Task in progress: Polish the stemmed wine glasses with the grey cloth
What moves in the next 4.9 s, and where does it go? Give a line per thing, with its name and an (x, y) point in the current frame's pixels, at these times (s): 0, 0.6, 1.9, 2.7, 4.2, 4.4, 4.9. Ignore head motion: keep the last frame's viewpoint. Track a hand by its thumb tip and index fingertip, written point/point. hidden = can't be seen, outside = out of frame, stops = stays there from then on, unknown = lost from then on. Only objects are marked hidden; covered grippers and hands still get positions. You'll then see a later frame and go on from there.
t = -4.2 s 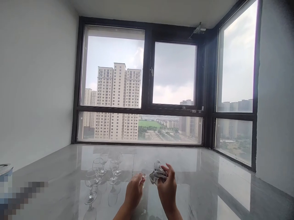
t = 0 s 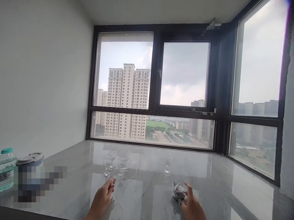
grey cloth: (179, 192) (161, 188) (146, 181) (190, 184) (182, 185) (155, 191) (162, 185)
stemmed wine glass: (112, 177) (157, 187) (132, 172) (165, 180) (173, 176) stops
stemmed wine glass: (121, 168) (121, 168) (121, 168) (121, 168) (143, 166) (153, 186) (152, 182)
left hand: (114, 185)/(116, 183) (148, 192)/(154, 188) (138, 175)/(139, 175) (169, 184)/(166, 183) (140, 176)/(139, 168) (146, 186)/(150, 179) (146, 187)/(149, 178)
right hand: (185, 199)/(184, 184) (167, 190)/(161, 172) (146, 185)/(148, 175) (197, 192)/(198, 180) (186, 196)/(189, 187) (160, 198)/(154, 186) (164, 183)/(171, 171)

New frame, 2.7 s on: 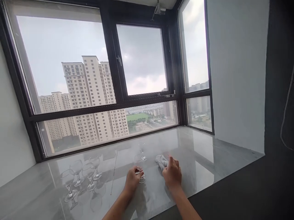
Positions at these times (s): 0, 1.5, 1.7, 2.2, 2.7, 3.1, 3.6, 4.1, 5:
grey cloth: (162, 163) (153, 167) (127, 188) (136, 176) (156, 176) (169, 172) (175, 167) (176, 166) (177, 169)
stemmed wine glass: (140, 169) (147, 162) stops
stemmed wine glass: (90, 177) (115, 166) (127, 182) (125, 179) (116, 176) (117, 179) (148, 167) (148, 174) (145, 170)
left hand: (144, 171)/(142, 171) (113, 178)/(112, 170) (121, 186)/(125, 176) (121, 186)/(123, 176) (115, 187)/(114, 178) (124, 182)/(121, 179) (152, 172)/(150, 169) (148, 184)/(149, 181) (76, 187)/(71, 186)
right hand: (168, 166)/(167, 156) (157, 176)/(159, 166) (133, 191)/(124, 183) (137, 173)/(144, 159) (155, 175)/(162, 160) (172, 170)/(178, 162) (178, 167)/(186, 163) (178, 169)/(185, 164) (180, 170)/(186, 164)

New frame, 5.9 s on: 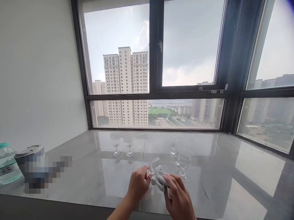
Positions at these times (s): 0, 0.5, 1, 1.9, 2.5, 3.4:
grey cloth: (161, 180) (163, 161) (143, 172) (153, 168) (192, 183) (198, 185)
stemmed wine glass: (154, 167) (153, 162) (130, 158) (151, 167) (147, 164) (161, 147)
left hand: (148, 174)/(150, 173) (148, 170)/(148, 173) (139, 160)/(141, 164) (148, 173)/(151, 174) (149, 170)/(148, 173) (164, 151)/(162, 151)
right hand: (168, 185)/(163, 176) (164, 163)/(162, 152) (147, 176)/(148, 161) (159, 167)/(154, 155) (203, 178)/(201, 167) (210, 193)/(201, 170)

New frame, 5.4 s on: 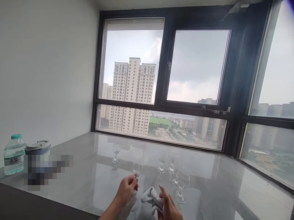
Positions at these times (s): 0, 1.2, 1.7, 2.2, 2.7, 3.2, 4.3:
grey cloth: (152, 199) (135, 182) (142, 168) (155, 181) (155, 186) (172, 199) (201, 206)
stemmed wine glass: (136, 173) (126, 169) (135, 169) (150, 182) (150, 186) (147, 182) (164, 168)
left hand: (140, 178)/(139, 185) (131, 171)/(130, 180) (134, 178)/(136, 183) (140, 185)/(140, 191) (141, 187)/(141, 193) (141, 185)/(142, 190) (165, 173)/(162, 170)
right hand: (160, 208)/(155, 182) (136, 183)/(140, 171) (145, 173)/(145, 158) (161, 187)/(153, 168) (157, 186)/(153, 173) (183, 205)/(177, 184) (211, 214)/(209, 204)

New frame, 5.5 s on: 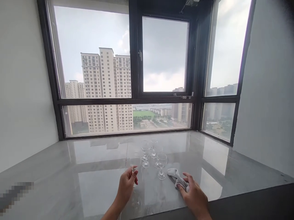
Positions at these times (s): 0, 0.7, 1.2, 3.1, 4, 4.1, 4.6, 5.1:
grey cloth: (177, 179) (145, 169) (157, 169) (184, 169) (186, 172) stops
stemmed wine glass: (146, 157) (146, 157) (146, 157) (146, 157) (146, 157) (146, 157) (146, 157) (135, 160)
stemmed wine glass: (135, 166) (143, 174) (148, 175) hidden (107, 155) (102, 154) stops
left hand: (137, 170)/(138, 166) (143, 181)/(142, 181) (142, 179)/(142, 182) unknown
right hand: (181, 182)/(183, 175) (153, 171)/(145, 158) (159, 168)/(163, 160) (191, 175)/(189, 166) (191, 174)/(193, 167) stops

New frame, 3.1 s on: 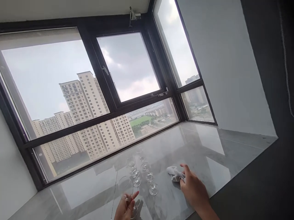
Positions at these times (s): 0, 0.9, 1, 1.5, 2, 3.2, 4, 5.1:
stemmed wine glass: (151, 182) (151, 182) (151, 182) (151, 182) (151, 182) (146, 183) outside outside
stemmed wine glass: (132, 165) (132, 165) (132, 165) (132, 165) (132, 165) (132, 165) (132, 165) (111, 178)
stemmed wine glass: (136, 175) (136, 175) (136, 175) (136, 175) (121, 184) (73, 210) stops

